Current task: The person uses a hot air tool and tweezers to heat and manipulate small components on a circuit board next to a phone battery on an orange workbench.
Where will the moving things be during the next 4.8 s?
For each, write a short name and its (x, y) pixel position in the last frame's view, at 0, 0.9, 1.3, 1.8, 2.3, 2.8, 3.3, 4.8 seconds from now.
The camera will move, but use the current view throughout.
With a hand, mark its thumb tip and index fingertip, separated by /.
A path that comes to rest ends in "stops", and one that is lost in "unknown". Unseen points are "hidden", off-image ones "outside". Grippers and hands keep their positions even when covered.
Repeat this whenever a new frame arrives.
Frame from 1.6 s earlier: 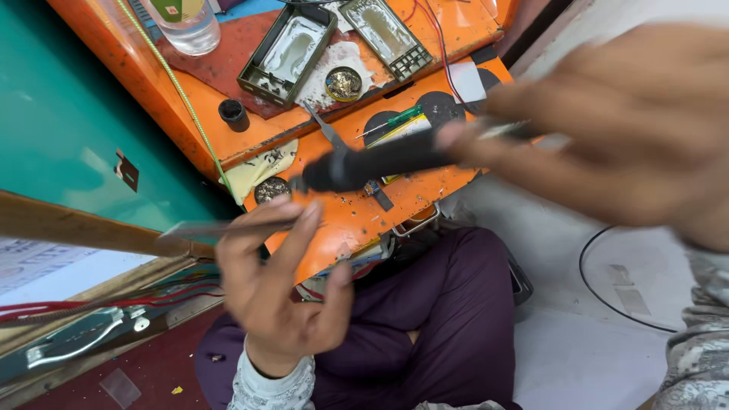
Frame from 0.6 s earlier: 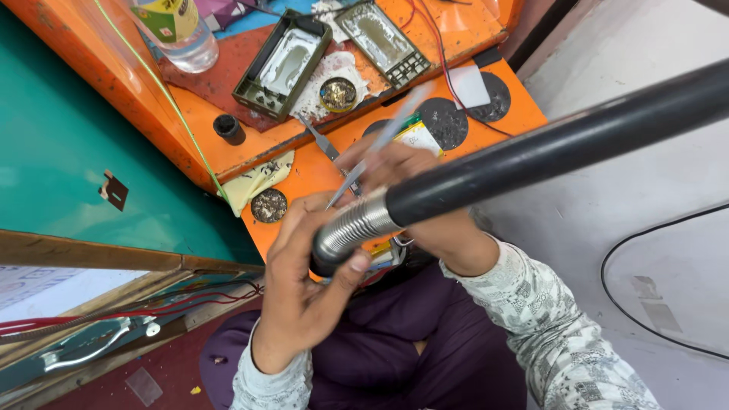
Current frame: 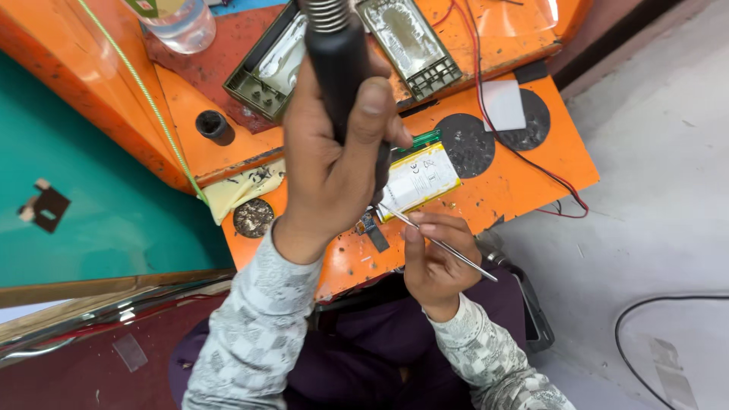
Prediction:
black hot air gun: (347, 91) (307, 85) (315, 87) (310, 89) (305, 93) (303, 93) (301, 92) (308, 98)
metal tweezers: (439, 243) (422, 238) (424, 242) (414, 267) (416, 275) (408, 266) (408, 270) (413, 263)
left hand: (378, 90)/(379, 70) (339, 95)/(337, 75) (354, 103)/(343, 77) (352, 108)/(340, 80) (346, 106)/(339, 84) (344, 104)/(339, 84) (343, 106)/(339, 83) (352, 118)/(336, 85)
right hand: (411, 225)/(427, 225) (393, 220)/(405, 216) (394, 224)/(408, 221) (379, 242)/(392, 241) (381, 248)/(392, 248) (380, 243)/(390, 243) (374, 250)/(387, 246) (379, 242)/(395, 239)

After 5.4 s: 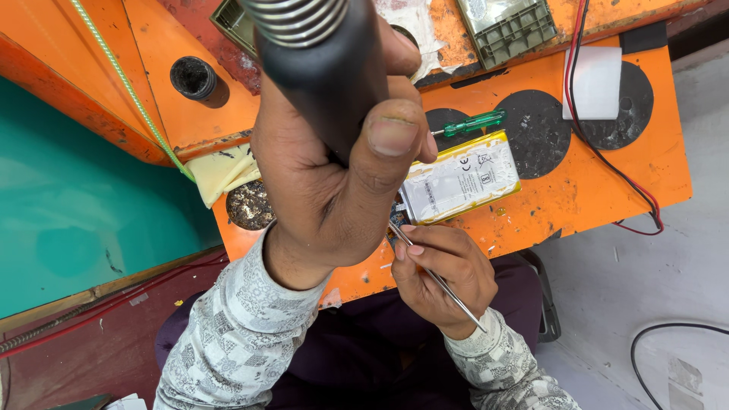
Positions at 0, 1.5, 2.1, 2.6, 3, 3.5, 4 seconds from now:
black hot air gun: (328, 85) (335, 86) (322, 86) (321, 85) (320, 85) (313, 82) (308, 78)
metal tweezers: (436, 277) (434, 279) (436, 272) (433, 273) (434, 273) (554, 292) (532, 205)
left hand: (397, 125)/(372, 64) (405, 122)/(382, 67) (392, 122)/(373, 60) (390, 121)/(371, 60) (392, 123)/(369, 59) (379, 123)/(373, 63) (376, 117)/(372, 65)
right hand: (397, 243)/(418, 246) (395, 239)/(415, 244) (399, 237)/(417, 245) (398, 240)/(414, 245) (401, 241)/(421, 248) (516, 275)/(500, 250) (481, 211)/(521, 166)

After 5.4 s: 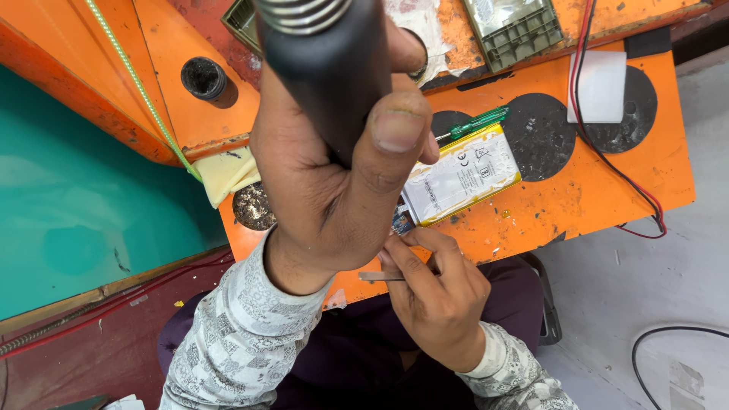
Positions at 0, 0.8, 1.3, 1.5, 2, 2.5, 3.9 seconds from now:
black hot air gun: (330, 80) (345, 91) (343, 91) (340, 91) (322, 91) (328, 94) (342, 72)
white and yellow phone battery with attached circuit board: (460, 175) (463, 176) (463, 176) (463, 176) (463, 176) (463, 176) (449, 192)
left hand: (399, 119)/(379, 65) (421, 129)/(388, 63) (416, 127)/(387, 66) (408, 129)/(381, 68) (391, 128)/(366, 69) (394, 132)/(370, 74) (387, 114)/(386, 56)
right hand: (377, 253)/(388, 234) (375, 252)/(390, 236) (380, 247)/(393, 231) (379, 252)/(397, 236) (375, 255)/(387, 235) (370, 261)/(381, 246) (457, 224)/(443, 144)

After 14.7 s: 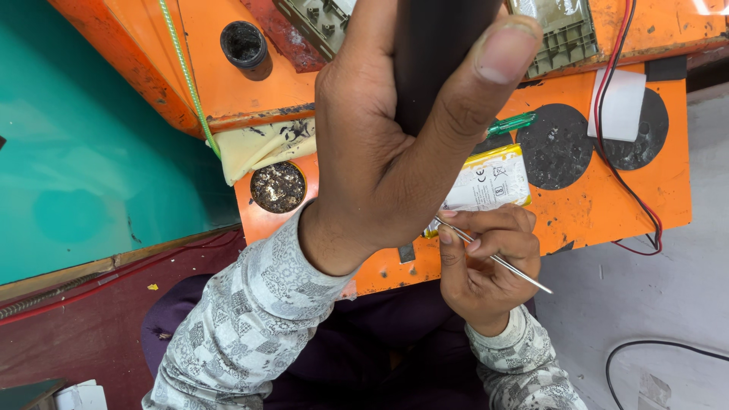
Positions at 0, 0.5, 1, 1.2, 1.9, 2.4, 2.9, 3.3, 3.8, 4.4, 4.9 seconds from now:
black hot air gun: hidden hidden hidden (413, 16) (409, 9) (412, 15) (405, 18) (419, 22) (419, 27) (423, 31) (404, 26)
metal tweezers: (493, 255) (495, 255) (531, 251) (564, 170) (543, 62) (528, 66) (543, 90) (499, 170) (487, 175) (492, 177) (558, 100)
right hand: (443, 225)/(478, 244) (445, 225)/(478, 244) (484, 218)/(523, 231) (530, 171)/(575, 170) (515, 63)/(545, 46) (504, 65)/(532, 61) (512, 91)/(550, 86) (473, 189)/(502, 174) (461, 193)/(491, 183) (460, 195)/(491, 186) (510, 100)/(545, 90)

